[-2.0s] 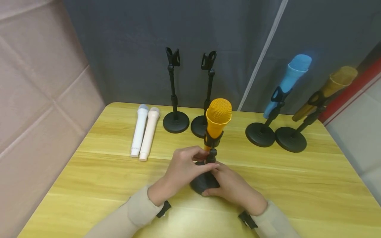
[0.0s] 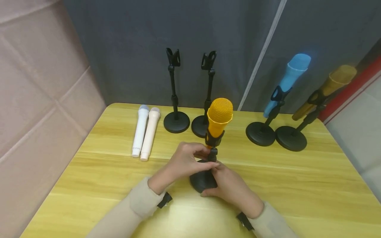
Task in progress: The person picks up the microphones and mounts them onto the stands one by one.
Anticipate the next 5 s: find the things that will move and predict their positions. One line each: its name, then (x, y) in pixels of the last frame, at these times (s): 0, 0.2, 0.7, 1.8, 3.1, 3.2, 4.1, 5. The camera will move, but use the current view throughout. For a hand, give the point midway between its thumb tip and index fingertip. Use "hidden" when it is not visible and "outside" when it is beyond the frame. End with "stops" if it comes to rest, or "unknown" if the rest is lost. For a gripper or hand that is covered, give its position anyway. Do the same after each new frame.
orange microphone: (217, 123) (218, 123) (217, 124) (217, 124) (237, 109) (239, 107) (244, 92) (246, 83)
short black microphone stand: (211, 163) (211, 164) (211, 164) (210, 165) (227, 146) (228, 144) (235, 127) (237, 117)
left hand: (214, 164) (215, 164) (212, 172) (205, 181) (220, 168) (222, 167) (229, 149) (232, 138)
right hand: (203, 179) (203, 179) (203, 180) (209, 184) (225, 165) (226, 162) (230, 148) (234, 136)

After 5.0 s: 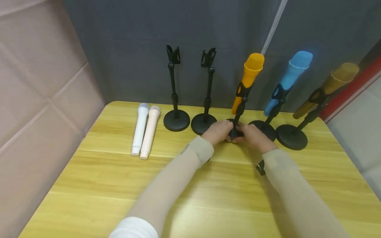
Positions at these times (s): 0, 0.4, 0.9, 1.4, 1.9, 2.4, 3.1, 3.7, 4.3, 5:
left hand: (232, 137) (234, 136) (227, 145) (208, 147) (171, 136) (140, 130) (139, 130) (139, 129) (137, 128) (139, 122)
right hand: (234, 134) (235, 134) (236, 134) (229, 142) (218, 136) (212, 125) (211, 106) (208, 99) (207, 99) (207, 104)

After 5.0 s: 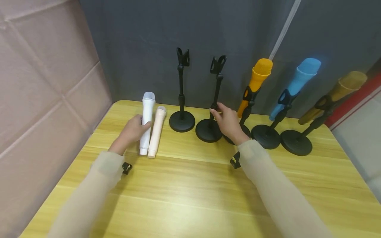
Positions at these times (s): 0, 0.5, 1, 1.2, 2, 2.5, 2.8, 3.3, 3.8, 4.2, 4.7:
white microphone: (146, 123) (149, 120) (161, 109) (169, 107) (186, 96) (193, 90) (202, 85) (210, 81) (210, 83) (214, 85) (217, 78)
tall black microphone stand: (215, 102) (216, 106) (216, 112) (216, 114) (217, 126) (218, 135) (218, 140) (217, 144) stops
left hand: (145, 122) (149, 120) (162, 111) (169, 109) (186, 100) (194, 96) (201, 92) (207, 89) (208, 86) (213, 89) (215, 83)
right hand: (213, 106) (212, 112) (211, 119) (212, 121) (213, 135) (213, 144) (212, 149) (210, 155) stops

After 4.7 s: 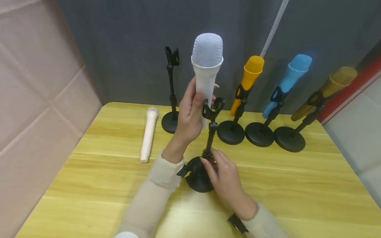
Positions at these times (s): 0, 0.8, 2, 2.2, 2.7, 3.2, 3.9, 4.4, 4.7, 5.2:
white microphone: (205, 79) (210, 83) (209, 85) (209, 85) (209, 85) (211, 85) (211, 86) (210, 87) (216, 93) (215, 93)
left hand: (206, 83) (219, 93) (218, 94) (217, 93) (218, 94) (219, 94) (219, 93) (218, 94) (223, 99) (223, 98)

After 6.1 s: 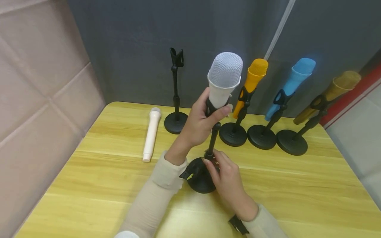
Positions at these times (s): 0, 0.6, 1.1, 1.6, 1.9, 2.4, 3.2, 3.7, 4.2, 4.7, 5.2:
white microphone: (220, 93) (221, 93) (220, 94) (220, 94) (220, 94) (219, 94) (221, 94) (219, 92) (217, 83) (217, 76) (216, 69)
tall black microphone stand: (211, 148) (211, 148) (210, 149) (211, 149) (211, 150) (210, 149) (211, 149) (210, 146) (209, 137) (208, 130) (208, 122)
left hand: (228, 100) (227, 101) (213, 112) (204, 154) (202, 174) (201, 181) (201, 181) (201, 178) (200, 168) (200, 161) (200, 153)
right hand: (205, 159) (205, 159) (208, 166) (207, 172) (207, 175) (205, 178) (205, 178) (204, 176) (204, 167) (203, 161) (203, 152)

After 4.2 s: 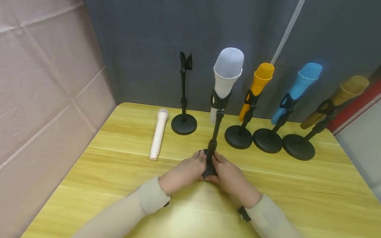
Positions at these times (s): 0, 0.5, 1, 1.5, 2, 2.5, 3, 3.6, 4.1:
white microphone: (224, 85) (224, 79) (223, 72) (223, 68) (224, 66) stops
tall black microphone stand: (214, 138) (214, 131) (214, 123) (215, 117) (216, 114) (217, 113) stops
left hand: (205, 169) (205, 162) (205, 154) (206, 151) (206, 148) (207, 146) stops
right hand: (209, 168) (208, 161) (209, 153) (209, 147) (210, 144) (211, 142) stops

